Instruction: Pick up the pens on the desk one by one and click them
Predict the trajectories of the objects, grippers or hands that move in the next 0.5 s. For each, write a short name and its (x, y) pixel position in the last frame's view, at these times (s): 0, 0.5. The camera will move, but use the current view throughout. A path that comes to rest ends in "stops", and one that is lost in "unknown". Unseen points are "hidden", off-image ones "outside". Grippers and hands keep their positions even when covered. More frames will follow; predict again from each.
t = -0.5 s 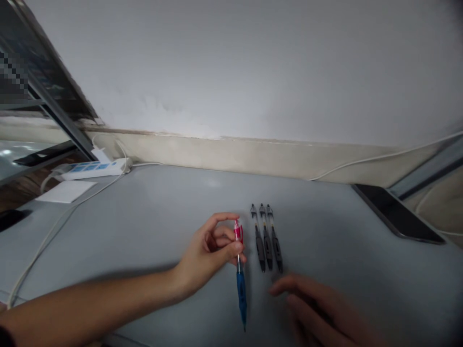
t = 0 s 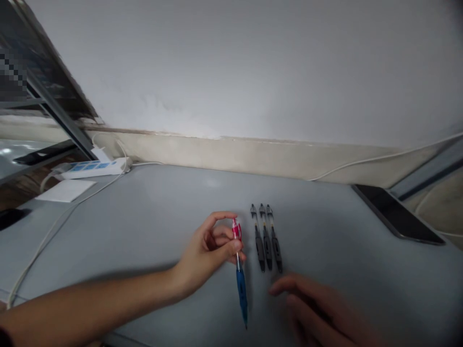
blue and pink click pen: (240, 271) (243, 261)

